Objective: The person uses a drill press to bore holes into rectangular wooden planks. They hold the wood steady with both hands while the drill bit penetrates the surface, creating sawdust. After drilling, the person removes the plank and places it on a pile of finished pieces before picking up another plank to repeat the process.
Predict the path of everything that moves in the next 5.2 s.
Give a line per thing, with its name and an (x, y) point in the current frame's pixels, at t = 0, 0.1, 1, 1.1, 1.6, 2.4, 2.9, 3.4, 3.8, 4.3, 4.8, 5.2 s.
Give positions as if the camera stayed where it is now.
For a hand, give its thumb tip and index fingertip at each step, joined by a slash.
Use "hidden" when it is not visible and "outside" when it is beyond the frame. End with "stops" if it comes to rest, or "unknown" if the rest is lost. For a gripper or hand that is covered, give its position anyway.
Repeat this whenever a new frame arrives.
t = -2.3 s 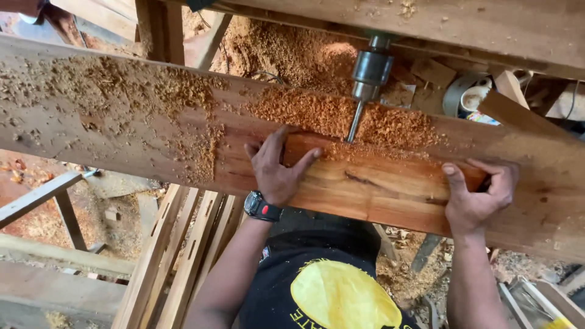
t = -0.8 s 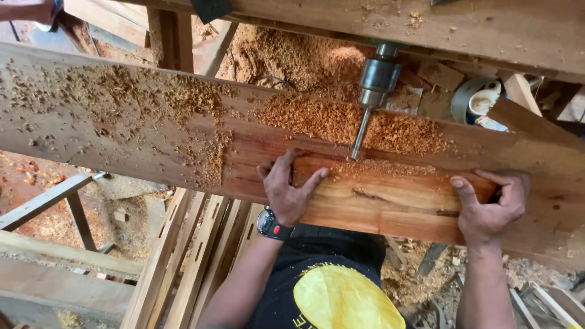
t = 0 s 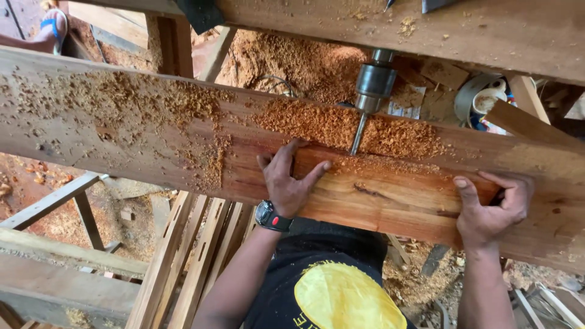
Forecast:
reddish wooden plank with dark streak: (391, 196) (392, 196) (390, 194) (387, 194) (382, 194) (360, 190) (390, 195) (325, 179) (318, 179) (389, 192) (331, 181) (324, 182)
left hand: (327, 163)/(303, 142) (327, 162)/(301, 143) (328, 160)/(304, 139) (327, 159)/(303, 136) (320, 159)/(296, 136) (295, 159)/(270, 141) (328, 161)/(301, 139) (273, 141)/(248, 115) (259, 139)/(231, 115) (325, 155)/(302, 136) (269, 149)/(246, 127) (262, 143)/(238, 121)
right hand: (460, 178)/(485, 177) (461, 178)/(486, 177) (459, 178)/(483, 177) (456, 181)/(479, 181) (451, 177)/(474, 177) (425, 163)/(453, 160) (460, 175)/(488, 167) (392, 169)/(416, 164) (382, 166)/(410, 160) (473, 178)/(498, 171) (409, 169)/(429, 164) (398, 163)/(420, 160)

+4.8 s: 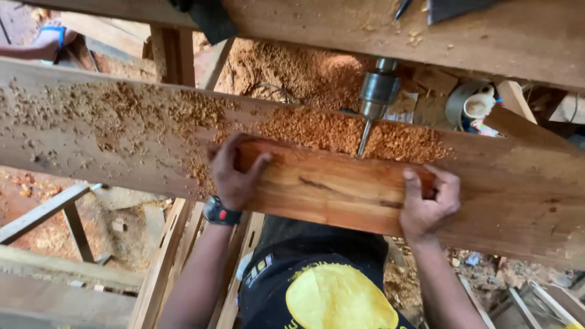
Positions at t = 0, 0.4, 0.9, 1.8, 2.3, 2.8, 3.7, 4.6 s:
reddish wooden plank with dark streak: (334, 187) (327, 188) (388, 199) (392, 198) (317, 185) (390, 199) (370, 193) (318, 185)
left hand: (271, 157)/(248, 135) (265, 151)/(240, 130) (326, 166)/(300, 142) (327, 163)/(304, 144) (248, 145)/(229, 129) (328, 162)/(304, 142) (302, 155)/(282, 137) (252, 144)/(231, 127)
right hand: (410, 173)/(429, 168) (399, 168)/(419, 164) (458, 176)/(479, 174) (476, 178)/(488, 175) (395, 166)/(408, 163) (472, 179)/(483, 178) (457, 174)/(465, 174) (399, 161)/(408, 161)

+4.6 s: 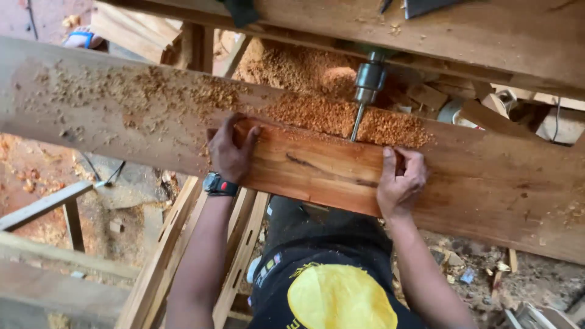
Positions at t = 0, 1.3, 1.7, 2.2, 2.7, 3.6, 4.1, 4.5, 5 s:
reddish wooden plank with dark streak: (316, 168) (340, 274) outside outside outside outside outside outside outside
left hand: (259, 129)/(242, 114) (262, 276)/(250, 247) (277, 300)/(270, 285) (333, 311)/(321, 307) outside outside/(270, 308) outside outside outside/(270, 317)
right hand: (388, 149)/(396, 151) (408, 254)/(416, 229) (429, 293)/(413, 267) (375, 326)/(365, 313) outside outside outside outside outside

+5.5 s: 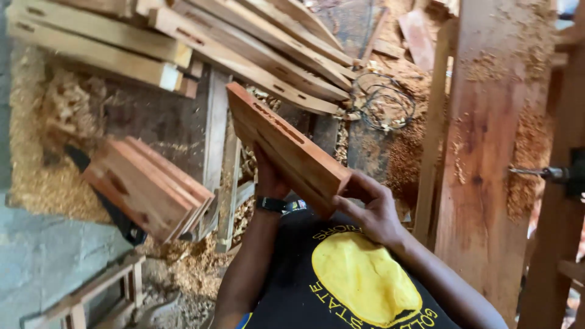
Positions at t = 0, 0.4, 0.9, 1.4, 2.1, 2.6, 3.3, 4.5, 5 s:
reddish wooden plank with dark streak: (284, 149) (184, 194) (124, 221) (132, 208) (128, 200) (117, 177) hidden hidden hidden
plain reddish wooden plank: hidden hidden hidden hidden hidden hidden hidden outside (443, 51)
left hand: (256, 136)/(285, 136) (151, 196)/(165, 189) (77, 220)/(112, 236) (100, 190)/(111, 210) (102, 187)/(110, 208) (219, 96)/(213, 93) outside outside (406, 72)/(401, 61)
right hand: (330, 200)/(336, 183) (350, 182)/(348, 172) (359, 171)/(358, 168) (333, 170)/(338, 165) (310, 168)/(317, 161) (363, 181)/(373, 174) (423, 229)/(423, 229) (413, 205)/(409, 211) (454, 185)/(461, 186)

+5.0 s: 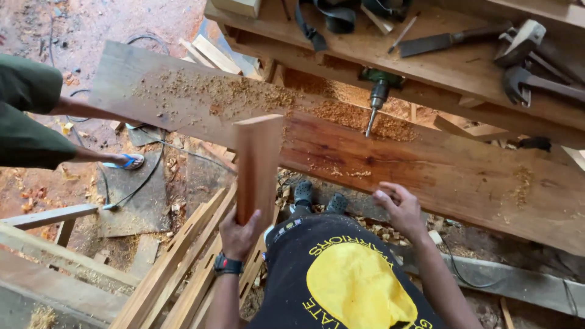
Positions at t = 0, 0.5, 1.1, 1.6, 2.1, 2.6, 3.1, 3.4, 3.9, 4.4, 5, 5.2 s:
plain reddish wooden plank: (257, 174) (370, 197) (373, 217) (486, 240) (374, 201) (281, 198) (275, 207) (328, 201) (360, 199) (367, 190) (358, 209) (363, 211)
left hand: (265, 211)/(255, 208) (316, 204)/(310, 196) (322, 189)/(320, 192) (415, 216)/(406, 199) (345, 187)/(336, 182) (253, 193)/(245, 192) (232, 215)/(222, 210) (279, 201)/(274, 188) (315, 185)/(311, 167) (316, 188)/(318, 162) (308, 199)/(305, 178) (306, 192)/(304, 170)
right hand: (378, 195)/(379, 183) (397, 201)/(416, 189) (439, 217)/(434, 227) (513, 254)/(545, 242) (382, 204)/(399, 188) (328, 193)/(339, 181) (331, 202)/(339, 190) (380, 212)/(389, 204) (405, 222)/(417, 216) (416, 219)/(430, 203) (397, 229)/(402, 222) (400, 246)/(413, 231)

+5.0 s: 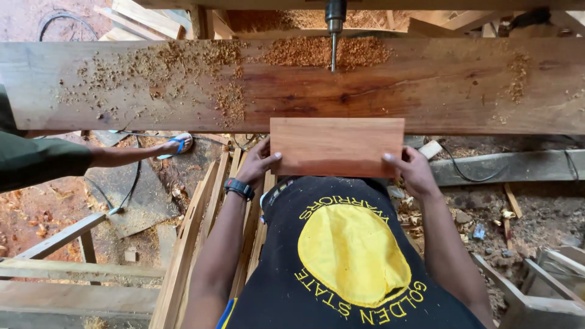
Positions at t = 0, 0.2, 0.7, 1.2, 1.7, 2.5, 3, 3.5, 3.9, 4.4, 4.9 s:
plain reddish wooden plank: (337, 147) (341, 149) (398, 173) (354, 138) (320, 137) (323, 135) (335, 135) stops
left hand: (283, 153)/(275, 131) (279, 147)/(269, 123) (346, 144)/(340, 113) (345, 151)/(354, 134) (274, 127)/(276, 129) (284, 137)/(256, 117) (300, 135)/(274, 108) stops
right hand: (381, 156)/(386, 147) (386, 175)/(396, 155) (431, 190)/(448, 194) (329, 169)/(347, 151) (359, 138)/(378, 118) (372, 142)/(387, 122) (384, 148)/(399, 130) (381, 149)/(398, 131) (384, 141)/(401, 123) stops

